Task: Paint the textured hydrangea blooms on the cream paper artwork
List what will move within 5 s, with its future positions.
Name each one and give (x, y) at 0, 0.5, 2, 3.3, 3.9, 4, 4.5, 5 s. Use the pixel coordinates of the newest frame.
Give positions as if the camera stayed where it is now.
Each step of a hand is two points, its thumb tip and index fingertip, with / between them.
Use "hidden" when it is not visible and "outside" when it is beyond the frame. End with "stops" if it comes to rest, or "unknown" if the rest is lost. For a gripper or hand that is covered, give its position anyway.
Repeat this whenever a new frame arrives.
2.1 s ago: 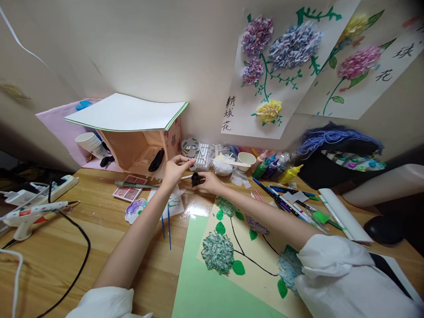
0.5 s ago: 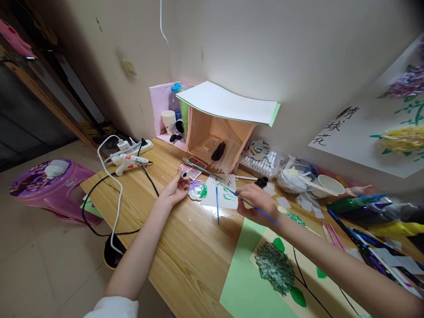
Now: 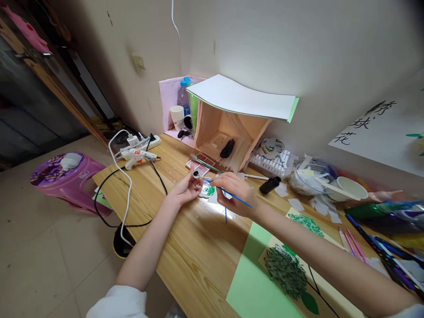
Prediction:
thin blue paintbrush: (229, 193) (220, 188) (226, 177) (228, 190) stops
right hand: (218, 190)/(208, 188) (212, 186)/(206, 187) (222, 180)/(218, 180) (224, 190)/(216, 193) (230, 189)/(222, 189) stops

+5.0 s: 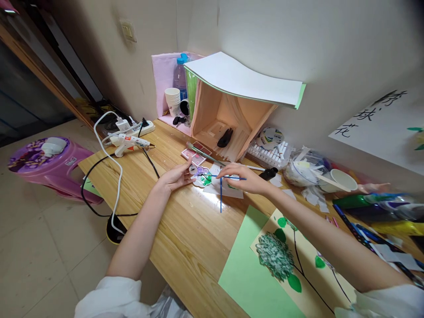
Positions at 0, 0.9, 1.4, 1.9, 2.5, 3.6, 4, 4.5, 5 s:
paint bottle nozzle cap: (193, 170) (227, 200) stops
thin blue paintbrush: (226, 178) (248, 199) (257, 187) (261, 193) (266, 196) (266, 193) (270, 195) (265, 198) (266, 203)
left hand: (195, 158)/(193, 166) (238, 191)/(229, 196) stops
right hand: (227, 179)/(217, 181) (249, 200)/(237, 193) (262, 185)/(251, 186) (268, 198)/(255, 199) (271, 200)/(258, 199) (267, 187)/(261, 191) (272, 191)/(266, 193) (267, 199)/(258, 195) (270, 205)/(260, 203)

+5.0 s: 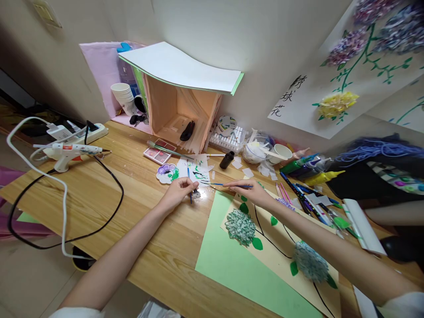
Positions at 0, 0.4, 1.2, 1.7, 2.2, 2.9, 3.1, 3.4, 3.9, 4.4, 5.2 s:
black paint bottle: (227, 160) (227, 160) (227, 160) (227, 160) (227, 160) (227, 160) (227, 160) (227, 160) (227, 160) (226, 159) (283, 163)
paint bottle nozzle cap: (195, 193) (195, 193) (145, 162) (158, 170) (225, 142) (232, 150) (232, 149) (232, 151) (232, 151) (232, 151) (307, 149)
thin blue paintbrush: (227, 185) (238, 179) (175, 164) (253, 151) (353, 187) (370, 204) (360, 206) (218, 203) (196, 195) (197, 200) (197, 200)
left hand: (200, 183)/(194, 189) (201, 183)/(195, 190) (134, 147)/(139, 158) (154, 155)/(157, 164) (232, 140)/(226, 143) (245, 147)/(240, 147) (240, 146)/(234, 141) (183, 153)/(180, 152) (148, 180)/(149, 181) (228, 163)/(220, 155) (340, 147)/(331, 136)
right hand: (230, 187)/(223, 187) (236, 180)/(228, 179) (172, 161)/(173, 169) (253, 148)/(244, 152) (359, 183)/(347, 184) (381, 202)/(359, 201) (348, 204)/(330, 203) (224, 203)/(216, 203) (197, 202)/(195, 201) (231, 165)/(235, 159) (289, 171)/(285, 160)

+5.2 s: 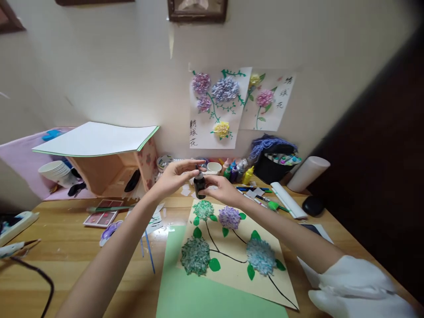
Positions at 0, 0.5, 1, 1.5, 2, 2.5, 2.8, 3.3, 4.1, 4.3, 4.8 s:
black paint bottle: (199, 186) (250, 184) (270, 186) (266, 188) (272, 193) (278, 206) (273, 210) (257, 175) hidden hidden hidden
paint bottle nozzle cap: (199, 174) (255, 169) (280, 167) (280, 166) (283, 175) (294, 182) (292, 192) (258, 167) hidden hidden hidden
left hand: (202, 171)/(205, 162) (270, 176)/(264, 165) (297, 172)/(289, 169) (296, 172)/(295, 168) (301, 180)/(299, 171) (311, 190)/(305, 193) (303, 197)/(305, 195) (228, 188)/(230, 189) (145, 250)/(140, 266) (153, 260)/(149, 270) (141, 269)/(146, 267)
right hand: (199, 193)/(195, 185) (254, 193)/(250, 184) (273, 191)/(272, 183) (279, 192)/(268, 182) (283, 199)/(269, 188) (300, 210)/(277, 201) (283, 214)/(263, 203) (254, 172)/(255, 169) (217, 218)/(215, 218) (165, 238)/(167, 241) (188, 222)/(186, 224)

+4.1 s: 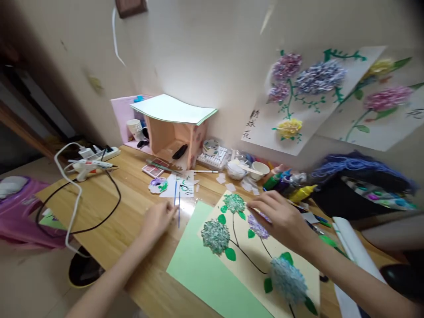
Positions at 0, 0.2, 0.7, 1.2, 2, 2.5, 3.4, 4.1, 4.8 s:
thin blue paintbrush: (179, 208) (179, 208) (177, 200) (263, 256) (273, 252) (261, 249) stops
left hand: (177, 204)/(171, 213) (180, 214)/(175, 220) (170, 215)/(173, 216) (246, 271)/(242, 276) (199, 198)/(198, 203) (201, 200)/(200, 207) stops
right hand: (253, 209)/(249, 209) (198, 201)/(198, 204) (222, 199)/(218, 200) (270, 274)/(252, 254) (268, 251)/(257, 254) (255, 249)/(247, 252) (255, 249)/(248, 256) stops

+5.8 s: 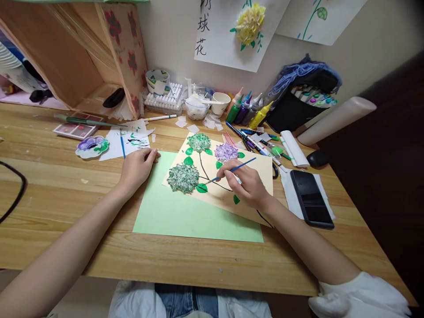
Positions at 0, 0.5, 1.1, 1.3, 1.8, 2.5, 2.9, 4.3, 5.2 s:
thin blue paintbrush: (230, 171) (225, 173) (226, 174) (225, 175) (239, 113) (71, 117) (74, 122) (231, 175) (237, 175)
left hand: (157, 150)/(160, 158) (157, 150)/(159, 158) (157, 150)/(159, 158) (157, 150)/(160, 158) (156, 154)/(161, 163) (154, 163)/(161, 165) (155, 161)/(162, 165) (158, 152)/(161, 160) (159, 153)/(161, 160)
right hand: (225, 173)/(219, 179) (220, 176)/(214, 181) (222, 175)/(218, 182) (223, 174)/(219, 183) (221, 120)/(208, 130) (67, 119)/(74, 127) (69, 122)/(74, 130) (228, 177)/(220, 180) (231, 176)/(225, 182)

